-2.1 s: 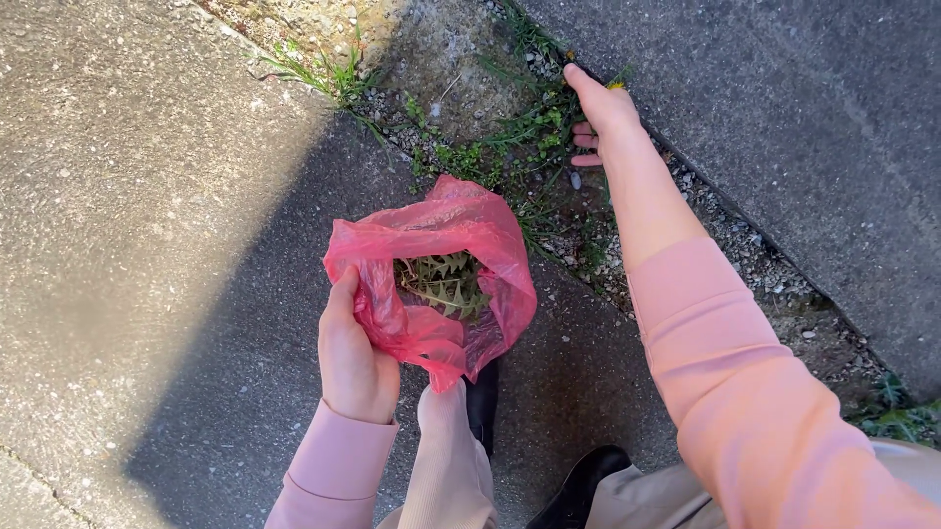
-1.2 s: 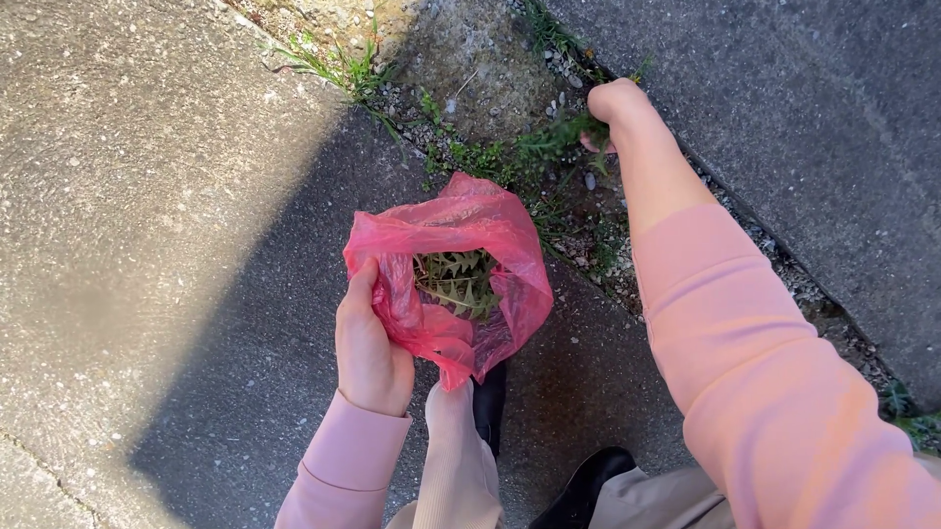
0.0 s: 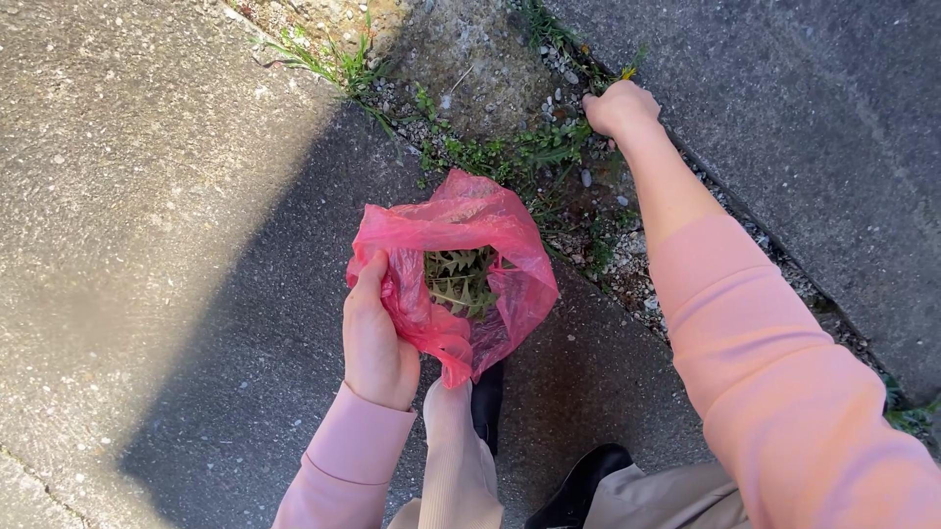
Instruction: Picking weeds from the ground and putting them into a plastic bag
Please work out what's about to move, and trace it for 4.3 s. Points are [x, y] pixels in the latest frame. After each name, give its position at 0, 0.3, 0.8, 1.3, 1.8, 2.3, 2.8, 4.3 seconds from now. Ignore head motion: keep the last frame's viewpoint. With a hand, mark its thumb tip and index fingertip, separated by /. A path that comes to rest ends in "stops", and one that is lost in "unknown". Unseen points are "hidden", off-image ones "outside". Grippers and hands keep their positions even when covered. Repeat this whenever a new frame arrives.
bunch of dandelion leaves: [585, 125] [590, 123] [596, 124] [458, 264] [458, 247] hidden hidden hidden
jagged green weed leaves: hidden [561, 136] [561, 136] [561, 136] [561, 136] [561, 136] [582, 145] [462, 254]
left hand: [380, 255]/[391, 248] [389, 253]/[400, 244] [383, 251]/[400, 256] [375, 241]/[399, 254] [372, 255]/[393, 270] [388, 255]/[406, 280] [390, 257]/[405, 272] [376, 238]/[400, 255]
right hand: [585, 94]/[606, 126] [593, 100]/[606, 126] [605, 123]/[597, 153] [459, 286]/[475, 288] [576, 130]/[595, 141] [600, 117]/[598, 134] [605, 105]/[599, 109] [508, 247]/[487, 227]

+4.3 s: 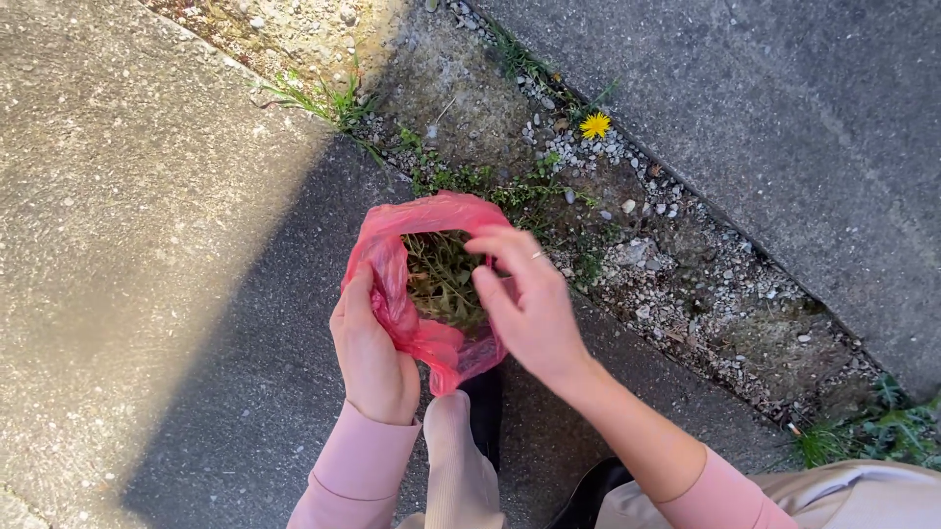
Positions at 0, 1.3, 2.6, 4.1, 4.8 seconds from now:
dandelion with yellow flower: [595, 126] hidden [461, 291] [447, 297] [454, 294]
small weed stub with root: hidden hidden [585, 124] [561, 113] [641, 168]
left hand: [367, 262]/[390, 276] [385, 276]/[400, 295] [353, 302]/[369, 311] [342, 316]/[359, 320] [362, 304]/[382, 315]
right hand: [491, 264]/[471, 247] [580, 125]/[590, 136] [481, 244]/[476, 245] [567, 119]/[567, 117] [630, 167]/[614, 177]

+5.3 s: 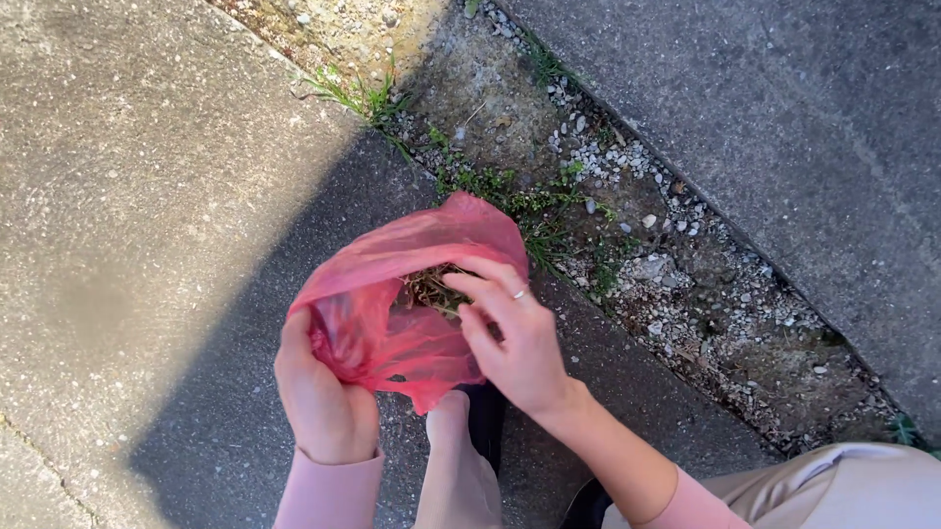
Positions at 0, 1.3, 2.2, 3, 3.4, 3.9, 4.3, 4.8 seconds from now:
pink plastic bag: [409, 301] [355, 325] [341, 328] [340, 323] [341, 319] stops
green weed sprigs: hidden hidden hidden [447, 216] [437, 219] [489, 307] [497, 262] [496, 236]
left hand: [303, 312]/[313, 297] [294, 411]/[312, 405] [276, 407]/[284, 388] [264, 402]/[271, 383] [276, 394]/[284, 381] [284, 386]/[293, 375] stops
right hand: [471, 304]/[454, 281] [524, 235]/[539, 250] [428, 328]/[416, 308] [471, 170]/[475, 182] [457, 234]/[458, 221] [500, 271]/[496, 264] [511, 241]/[519, 246] [498, 217]/[500, 213]

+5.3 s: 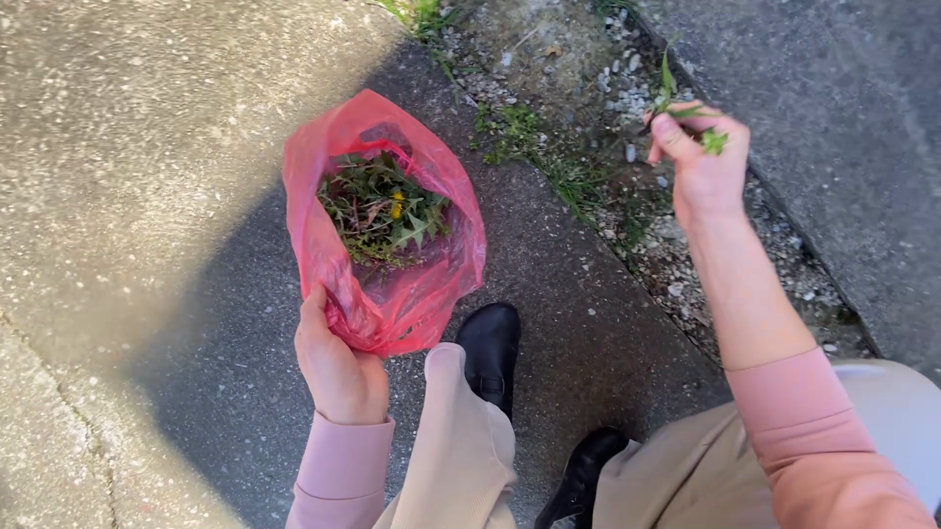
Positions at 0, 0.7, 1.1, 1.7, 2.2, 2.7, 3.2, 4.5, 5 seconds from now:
green weed sprigs: [679, 115] [434, 213] hidden hidden hidden hidden hidden hidden hidden
bushy small-leaved weed: [512, 128] [512, 128] [512, 128] [509, 130] [518, 133] [536, 134] [352, 210] [361, 222] hidden
thin leafy weed: hidden hidden hidden hidden hidden hidden [541, 153] [540, 150] [443, 206]
left hand: [323, 290]/[333, 280] [301, 294]/[311, 278] [291, 304]/[298, 282] [302, 298]/[313, 285] [300, 294]/[313, 281] [297, 282]/[312, 268] [288, 273]/[300, 258] [294, 281]/[308, 267] [302, 278]/[313, 266]
right hand: [654, 121]/[660, 119] [453, 211]/[442, 178] [516, 148]/[536, 123] [532, 145]/[551, 148] [540, 156]/[546, 169] [548, 162]/[560, 174] [390, 244]/[384, 250] [557, 173]/[557, 169] [472, 257]/[465, 252]

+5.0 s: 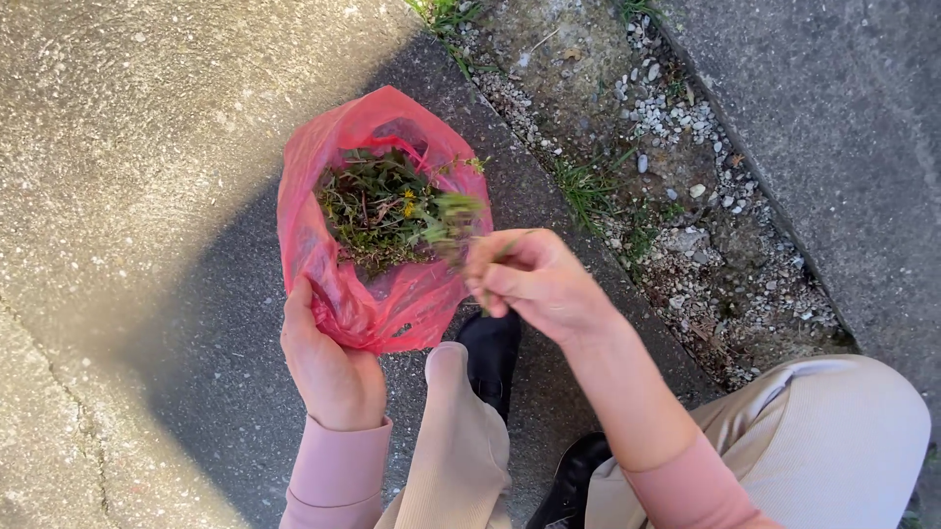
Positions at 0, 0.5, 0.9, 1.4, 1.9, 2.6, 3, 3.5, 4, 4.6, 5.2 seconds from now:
pink plastic bag: [382, 220] [383, 229] [385, 223] [390, 225] [394, 215] [370, 3] outside outside outside outside outside
tuft of grass: [582, 191] [582, 191] [582, 191] [582, 225] [572, 209] outside hidden hidden hidden hidden hidden
left hand: [304, 281]/[315, 268] [298, 289]/[306, 266] [305, 287]/[317, 271] [315, 289]/[328, 281] [321, 276]/[333, 268] outside/[181, 20] unknown
right hand: [477, 269]/[470, 264] [570, 181]/[564, 163] [583, 194]/[563, 176] [571, 188]/[575, 182] [567, 214]/[579, 198] [400, 145]/[412, 163] [457, 138]/[387, 79] outside/[507, 9] outside outside [414, 1]/outside

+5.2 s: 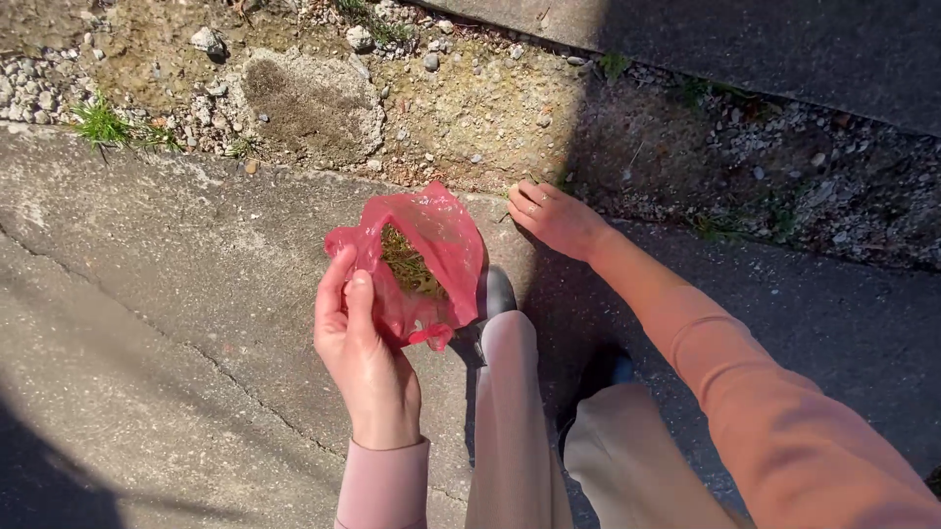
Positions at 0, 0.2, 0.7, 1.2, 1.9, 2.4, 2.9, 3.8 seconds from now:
pink plastic bag: [415, 264] [420, 262] [430, 288] [402, 235] [434, 271] [441, 283] [455, 274] [472, 273]
dandelion with yellow flower: hidden hidden hidden [438, 247] [493, 262] [469, 269] [492, 271] [507, 266]
small grassy weed: [512, 203] [512, 203] [512, 203] [512, 203] [523, 198] [530, 195] [531, 183] hidden
left hand: [360, 270]/[346, 246] [362, 248]/[353, 225] [316, 239]/[307, 202] [371, 284]/[273, 251] [275, 310]/[299, 305] [352, 330]/[340, 270] [384, 294]/[381, 257] [395, 303]/[386, 254]
right hand: [533, 204]/[516, 188] [552, 201]/[535, 185] [571, 199]/[567, 194] [590, 186]/[599, 202] [557, 206]/[559, 204] [547, 182]/[563, 196] [533, 195]/[548, 203] [530, 146]/[531, 145]

